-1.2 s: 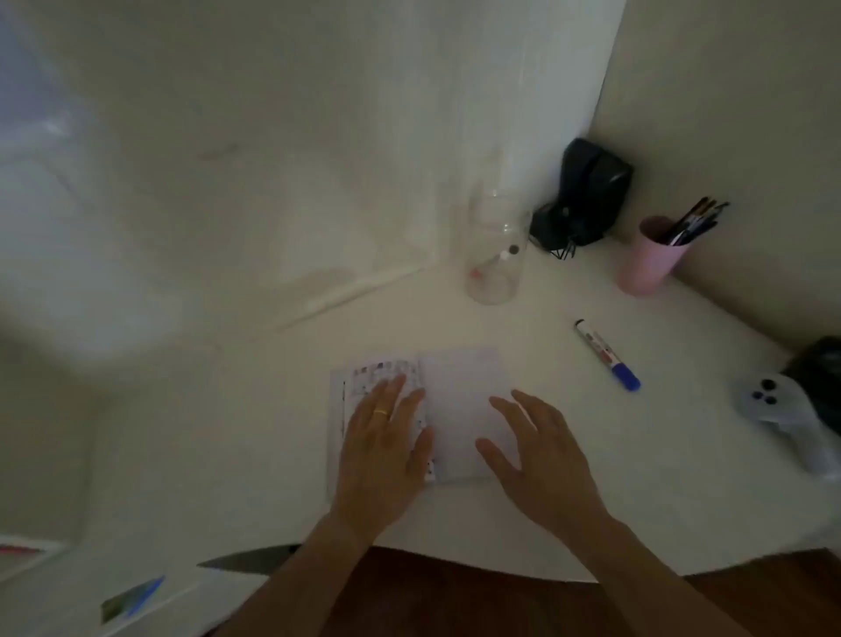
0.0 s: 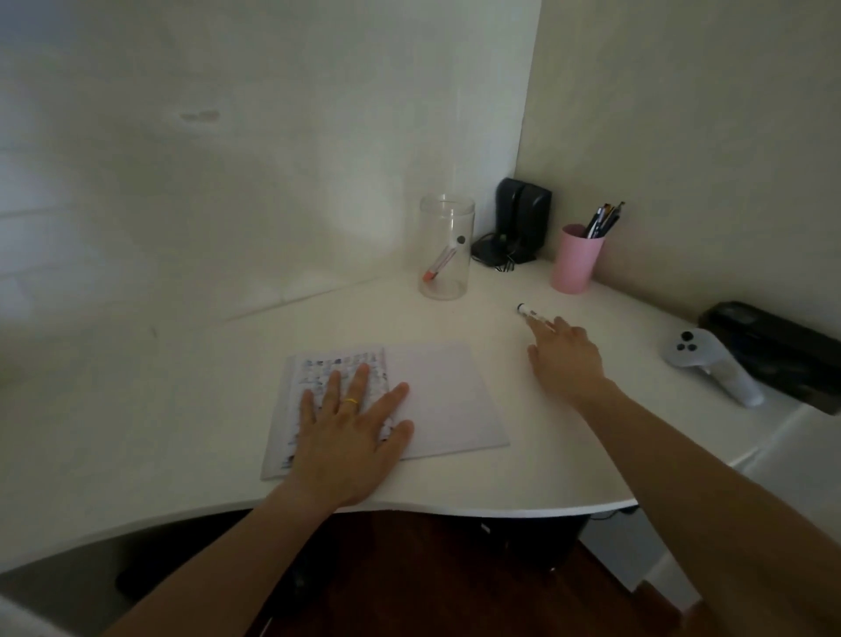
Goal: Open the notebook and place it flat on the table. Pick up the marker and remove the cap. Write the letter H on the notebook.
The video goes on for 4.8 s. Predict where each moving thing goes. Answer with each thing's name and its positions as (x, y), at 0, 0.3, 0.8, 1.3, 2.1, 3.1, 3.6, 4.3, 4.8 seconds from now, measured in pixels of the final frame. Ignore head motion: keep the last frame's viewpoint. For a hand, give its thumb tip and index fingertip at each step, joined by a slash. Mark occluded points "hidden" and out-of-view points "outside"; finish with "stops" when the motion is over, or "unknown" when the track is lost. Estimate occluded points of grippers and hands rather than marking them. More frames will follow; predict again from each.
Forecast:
white marker with blue end: (539, 319) (496, 320) (410, 284) (389, 286) (415, 302) (402, 317) (407, 318) (408, 318) (417, 316)
blue marker cap: hidden hidden (382, 312) (359, 301) (343, 323) stops
left hand: (406, 423)/(401, 378) (421, 411)/(410, 369) (389, 332)/(384, 316) (382, 314)/(374, 335) (378, 356)/(374, 331) (377, 363)/(378, 333) stops
right hand: (537, 346)/(538, 323) (514, 334)/(506, 332) (398, 300)/(391, 305) (385, 296)/(383, 316) (405, 313)/(402, 317) (395, 333)/(395, 333) (399, 336)/(400, 337) (398, 335)/(399, 336) (405, 332)/(407, 334)

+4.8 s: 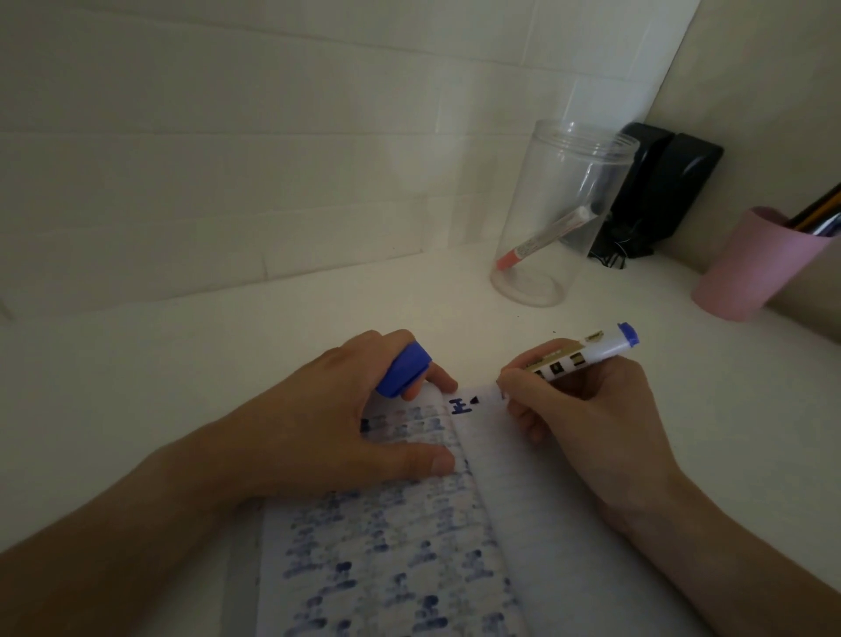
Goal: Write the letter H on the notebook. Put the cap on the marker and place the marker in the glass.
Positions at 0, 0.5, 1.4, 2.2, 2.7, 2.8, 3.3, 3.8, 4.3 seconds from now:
white marker with blue end: (559, 364) (562, 328) (517, 345) (511, 416) (556, 267) (630, 155) (569, 192) (562, 218) (562, 218)
blue marker cap: (403, 369) (410, 358) (423, 342) (441, 332) (633, 209) (739, 91) (602, 152) (613, 183) (613, 183)
left hand: (452, 459)/(450, 381) (399, 357)/(426, 374) (436, 357)/(439, 327) (452, 346)/(445, 288) (409, 331)/(418, 291) (408, 335)/(417, 295) (410, 344)/(419, 303) (430, 372)/(424, 346) (440, 416)/(428, 396)
right hand: (506, 380)/(506, 384) (548, 318)/(538, 301) (536, 357)/(506, 332) (505, 420)/(526, 397) (583, 263)/(639, 194) (673, 133)/(773, 70) (619, 119)/(624, 113) (555, 286)/(555, 272) (535, 427)/(534, 402)

